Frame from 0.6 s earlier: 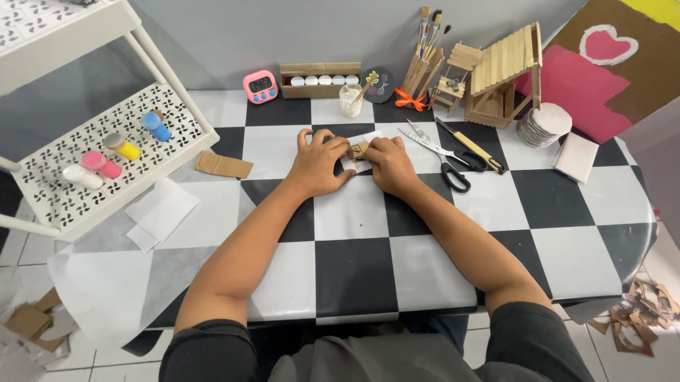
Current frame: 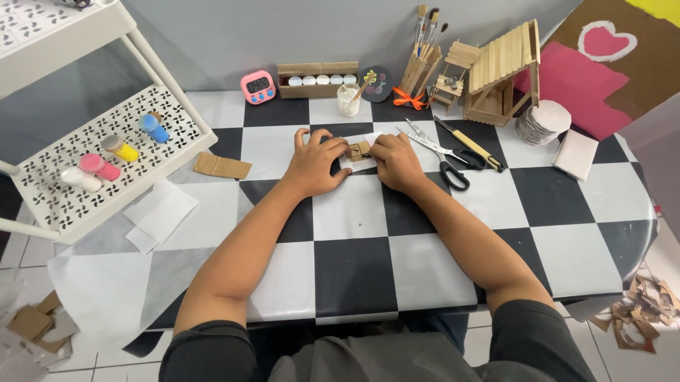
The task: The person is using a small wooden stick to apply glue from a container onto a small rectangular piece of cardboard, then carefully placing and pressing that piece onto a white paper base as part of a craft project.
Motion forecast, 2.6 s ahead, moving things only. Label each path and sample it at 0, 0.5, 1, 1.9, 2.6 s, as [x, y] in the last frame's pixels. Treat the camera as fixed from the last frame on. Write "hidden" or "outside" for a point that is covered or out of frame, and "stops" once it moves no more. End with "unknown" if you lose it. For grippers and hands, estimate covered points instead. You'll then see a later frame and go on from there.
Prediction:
white paper base: [361, 156] [361, 154] [360, 157] [350, 168] [353, 159]

